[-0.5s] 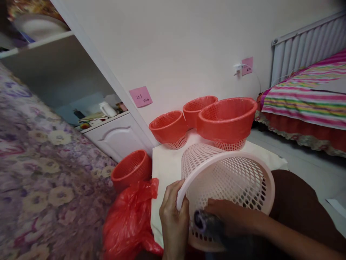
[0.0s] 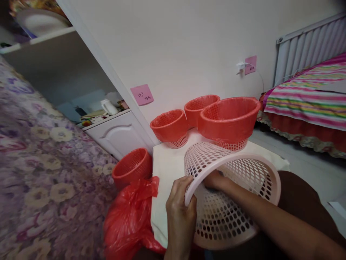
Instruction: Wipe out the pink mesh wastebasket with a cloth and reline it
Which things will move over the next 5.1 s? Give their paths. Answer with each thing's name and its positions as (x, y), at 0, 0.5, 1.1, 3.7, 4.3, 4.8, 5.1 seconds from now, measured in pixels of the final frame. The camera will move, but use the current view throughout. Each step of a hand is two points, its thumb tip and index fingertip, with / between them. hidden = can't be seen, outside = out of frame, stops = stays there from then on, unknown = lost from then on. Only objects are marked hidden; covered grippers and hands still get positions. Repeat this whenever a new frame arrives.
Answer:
pink mesh wastebasket: (227, 194) (226, 193) (233, 182) (224, 194) (227, 195) stops
blue-gray speckled cloth: (220, 240) (221, 236) (193, 184) hidden (213, 192) (216, 211) (219, 227)
left hand: (189, 196)/(195, 178) (186, 189)/(193, 173) (190, 184)/(196, 173) (185, 208)/(188, 188) (186, 204)/(194, 183) (187, 201)/(195, 181) (188, 202)/(197, 181)
right hand: (203, 179)/(195, 171) (230, 231)/(213, 224) (201, 192)/(189, 173) unknown

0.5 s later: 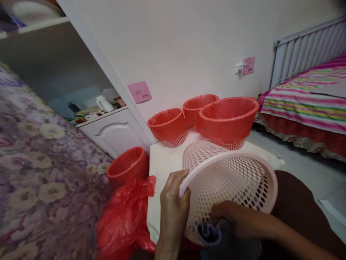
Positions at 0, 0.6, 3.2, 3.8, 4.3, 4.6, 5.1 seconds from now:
pink mesh wastebasket: (224, 194) (232, 182) (222, 195) (226, 195) (226, 194) (227, 194) (221, 194)
blue-gray speckled cloth: (219, 237) (192, 184) hidden (211, 192) (214, 211) (216, 227) (209, 201)
left hand: (184, 189)/(191, 172) (188, 184)/(194, 173) (183, 208)/(186, 188) (184, 204)/(192, 183) (185, 201)/(194, 181) (185, 202)/(196, 181) (183, 212)/(173, 200)
right hand: (227, 231)/(211, 225) (200, 192)/(188, 173) unknown

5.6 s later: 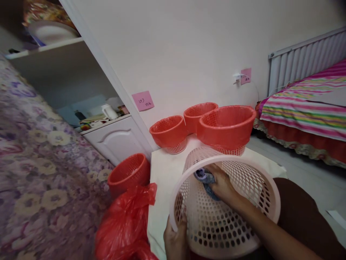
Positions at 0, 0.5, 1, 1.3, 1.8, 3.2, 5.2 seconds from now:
pink mesh wastebasket: (222, 201) (223, 202) (225, 202) (227, 200) (229, 199) (219, 180) (194, 175)
blue-gray speckled cloth: (208, 183) (200, 185) (209, 213) (204, 183) hidden (202, 174) (191, 173)
left hand: (182, 212)/(178, 201) (184, 217)/(180, 202) (185, 210)/(182, 192) (189, 212)/(187, 189) (189, 214)/(188, 190) (187, 193)/(181, 177) (170, 180)/(179, 160)
right hand: (211, 184)/(199, 170) (196, 190)/(193, 181) (208, 211)/(198, 205) (200, 187)/(195, 177) (229, 245)/(212, 238) (203, 174)/(198, 169) (184, 165)/(182, 169)

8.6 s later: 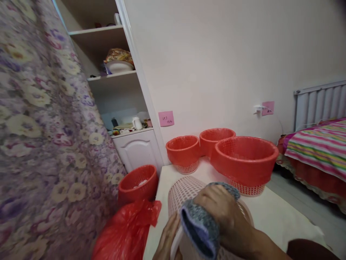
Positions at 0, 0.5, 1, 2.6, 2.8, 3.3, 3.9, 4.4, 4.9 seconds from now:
pink mesh wastebasket: hidden (199, 223) hidden (208, 228) (201, 225) (204, 228) (195, 213) (208, 229) (206, 230)
blue-gray speckled cloth: (202, 224) (226, 212) (208, 234) (249, 215) (230, 232) (253, 221) (222, 234) (246, 215) (244, 222)
right hand: (200, 214)/(195, 208) (223, 210)/(219, 199) (206, 222)/(201, 220) (241, 217)/(237, 208) (226, 219)/(220, 216) (245, 220)/(243, 211) (219, 224)/(212, 219) (240, 217)/(237, 205) (237, 222)/(232, 209)

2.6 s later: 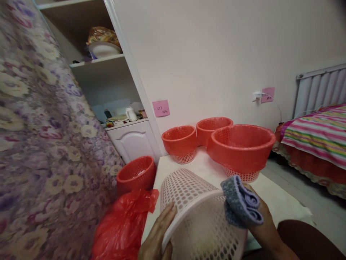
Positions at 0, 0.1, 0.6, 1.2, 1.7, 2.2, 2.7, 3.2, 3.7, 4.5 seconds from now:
pink mesh wastebasket: (199, 215) (192, 213) (195, 215) (186, 202) (199, 216) (197, 217) (193, 226) (194, 231) (187, 235) (187, 239)
blue-gray speckled cloth: (240, 202) (220, 220) (244, 207) (211, 222) (237, 202) (235, 208) (221, 223) (251, 214) (210, 235) (212, 241)
left hand: (165, 237)/(176, 211) (172, 238)/(183, 213) (167, 239)/(183, 216) (176, 234)/(189, 209) (169, 235)/(181, 211) (176, 236)/(190, 212) (177, 238)/(192, 210) (171, 250)/(188, 217) (184, 241)/(199, 208) (188, 241)/(205, 209)
right hand: (232, 204)/(229, 196) (215, 208)/(211, 205) (236, 206)/(235, 197) (208, 212)/(202, 208) (231, 204)/(228, 192) (228, 209)/(224, 196) (219, 211)/(212, 201) (241, 218)/(243, 205) (210, 220)/(200, 209) (209, 227)/(199, 213)

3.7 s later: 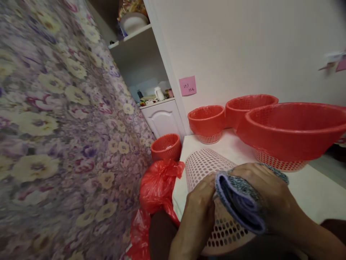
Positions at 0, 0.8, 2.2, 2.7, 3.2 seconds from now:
pink mesh wastebasket: (215, 195) (215, 198) (217, 197) (206, 185) (196, 172)
blue-gray speckled cloth: (241, 200) (242, 205) (279, 201) (253, 208) hidden
left hand: (211, 199)/(229, 177) (216, 200)/(236, 179) (195, 199)/(207, 179) (178, 182)/(173, 173) (175, 180)/(163, 169)
right hand: (241, 188)/(231, 178) (240, 194)/(229, 181) (266, 198)/(270, 189) (249, 206)/(246, 204) unknown

